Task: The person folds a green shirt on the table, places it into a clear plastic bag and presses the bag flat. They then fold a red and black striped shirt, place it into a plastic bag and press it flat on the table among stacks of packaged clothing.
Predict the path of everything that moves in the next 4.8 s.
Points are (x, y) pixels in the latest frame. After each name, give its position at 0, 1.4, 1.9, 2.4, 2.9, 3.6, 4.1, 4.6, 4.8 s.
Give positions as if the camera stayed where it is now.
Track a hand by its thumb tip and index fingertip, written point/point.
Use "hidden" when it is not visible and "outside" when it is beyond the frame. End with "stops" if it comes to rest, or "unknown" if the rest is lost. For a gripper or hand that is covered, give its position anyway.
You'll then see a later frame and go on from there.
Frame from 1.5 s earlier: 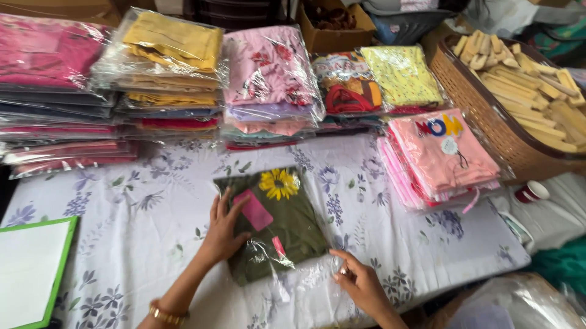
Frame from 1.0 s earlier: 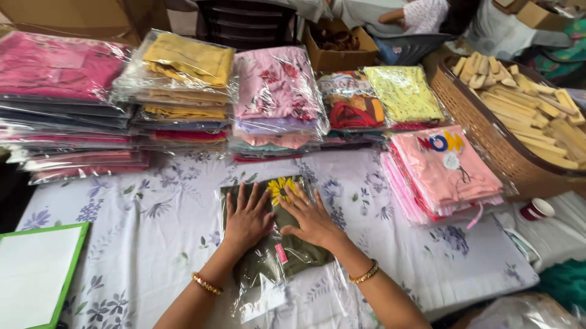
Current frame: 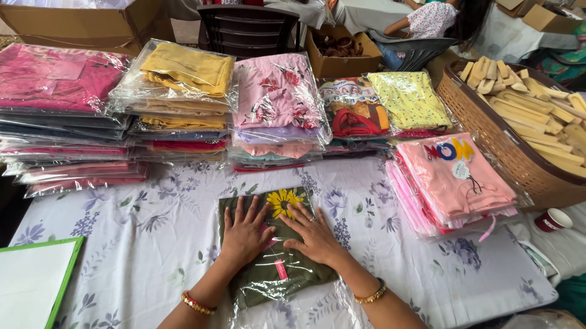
green sunflower shirt in clear plastic bag: (273, 245) (275, 243) (273, 238) (275, 240) (273, 242) (273, 232) (274, 236) stops
left hand: (273, 229)/(267, 203) (222, 303)/(226, 292) (225, 282)/(226, 258) (218, 292)/(227, 279) (271, 250)/(271, 225) (281, 259)/(275, 224) (280, 258)/(275, 223) (285, 222)/(279, 195) (254, 217)/(246, 192)
right hand: (284, 246)/(283, 214) (338, 286)/(337, 264) (331, 269)/(334, 252) (336, 271)/(338, 275) (284, 301)/(279, 249) (285, 299)/(276, 248) (285, 301)/(276, 249) (284, 301)/(276, 251) (298, 290)/(296, 242)

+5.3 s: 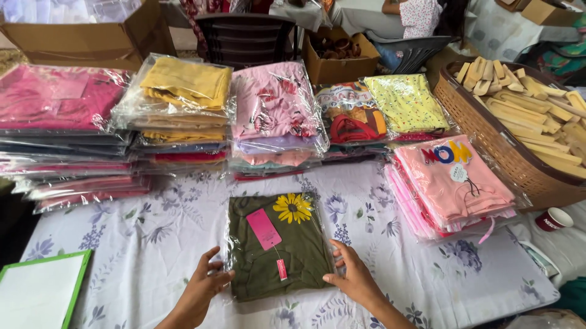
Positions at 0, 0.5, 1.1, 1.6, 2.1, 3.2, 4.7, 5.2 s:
green sunflower shirt in clear plastic bag: (278, 245) (273, 233) (278, 231) (299, 212) (318, 216) (435, 111) (56, 85) (36, 91)
left hand: (230, 273)/(216, 249) (228, 277)/(214, 255) (234, 261)/(225, 237) (243, 270)/(242, 234) (268, 259)/(265, 222) (392, 161)/(393, 127) outside outside
right hand: (326, 276)/(332, 239) (323, 264)/(329, 237) (320, 251)/(321, 218) (351, 258)/(351, 231) (365, 243)/(364, 212) (485, 137)/(498, 106) (104, 136)/(106, 94) (272, 217)/(260, 178)

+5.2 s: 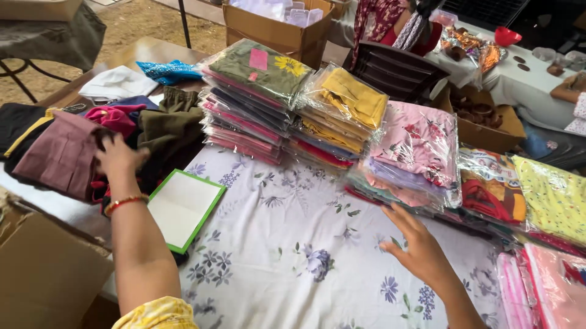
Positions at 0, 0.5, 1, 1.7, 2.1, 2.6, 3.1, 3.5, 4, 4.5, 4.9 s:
red and black striped shirt: (103, 192) (128, 150) (388, 188) (379, 314) (366, 301) (351, 276) (341, 273) (386, 321) (355, 274) (349, 269) (346, 267)
left hand: (148, 152)/(120, 134) (102, 117)/(98, 115) (360, 70)/(361, 79) (379, 255)/(382, 248) (342, 286)/(350, 284) (325, 199)/(332, 201) (322, 196)/(333, 199) (290, 211)/(310, 210) (320, 191)/(325, 183) (263, 297)/(270, 291) (254, 305)/(255, 297)
right hand: (381, 247)/(386, 208) (418, 293)/(422, 259) (386, 291)/(409, 235) (411, 277)/(409, 255) outside/(379, 304) outside (414, 283)/(414, 266) (537, 327)/(528, 300) (444, 242)/(454, 225) outside outside

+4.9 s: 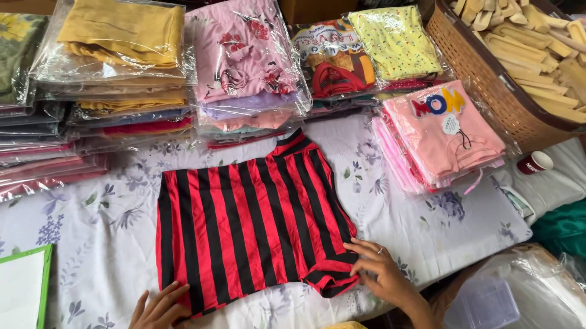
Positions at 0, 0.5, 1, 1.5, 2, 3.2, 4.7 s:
red and black striped shirt: (252, 224) (251, 209) (250, 223) (248, 225) (247, 222) (254, 239) (256, 235)
left hand: (186, 317)/(182, 310) (188, 274)/(172, 240) (178, 301)/(171, 271) (215, 279)/(207, 240) (176, 190)/(166, 181) (163, 235)/(164, 227) (176, 230)/(169, 224)
right hand: (360, 279)/(356, 275) (341, 230)/(342, 201) (354, 241)/(348, 221) (313, 254)/(304, 225) (301, 152)/(298, 131) (330, 189)/(326, 188) (324, 205)/(326, 199)

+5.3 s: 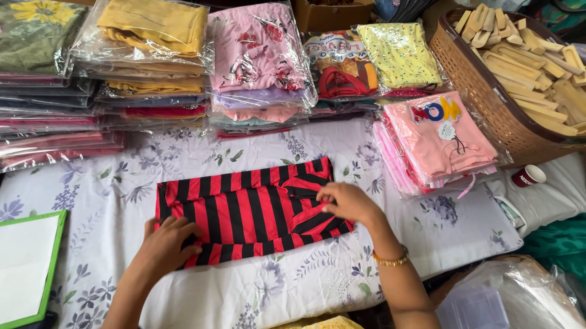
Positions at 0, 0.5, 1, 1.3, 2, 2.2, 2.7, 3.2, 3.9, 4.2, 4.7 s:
red and black striped shirt: (252, 213) (252, 218) (249, 209) (249, 209) (256, 213) (267, 206) (294, 197) (307, 198) (320, 201) (303, 252) (281, 148)
left hand: (200, 249)/(198, 237) (190, 240)/(184, 226) (174, 234)/(158, 206) (181, 252)/(153, 217) (180, 249)/(152, 215) (216, 236)/(191, 198) (334, 214)/(321, 172) (328, 164)/(329, 153) (307, 173)/(313, 143) (277, 213)/(280, 199) (249, 171)/(253, 166)
right hand: (324, 210)/(321, 200) (322, 199)/(319, 183) (287, 220)/(283, 193) (261, 214)/(257, 208) (178, 190)/(157, 179) (230, 170)/(220, 171) (327, 157)/(318, 158) (355, 191)/(353, 179) (359, 219)/(359, 191) (360, 218)/(358, 201) (329, 174)/(324, 167)

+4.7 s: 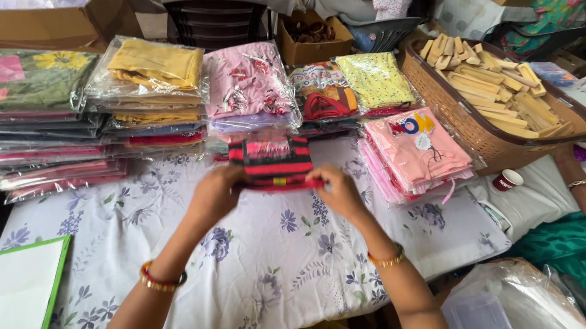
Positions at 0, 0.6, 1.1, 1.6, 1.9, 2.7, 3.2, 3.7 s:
red and black striped shirt: (271, 164) (269, 227) (270, 224) (266, 222) stops
left hand: (242, 186)/(246, 180) (257, 206)/(255, 185) (258, 216)/(254, 187) (222, 209)/(222, 201) (222, 247)/(223, 231) (235, 240)/(226, 233) (237, 248)/(229, 233) (250, 200)/(238, 180)
right hand: (316, 186)/(310, 179) (275, 207)/(272, 185) (277, 213)/(275, 186) (298, 206)/(297, 186) (310, 234)/(309, 216) (306, 241)/(305, 215) (310, 250)/(304, 232) (281, 199)/(287, 174)

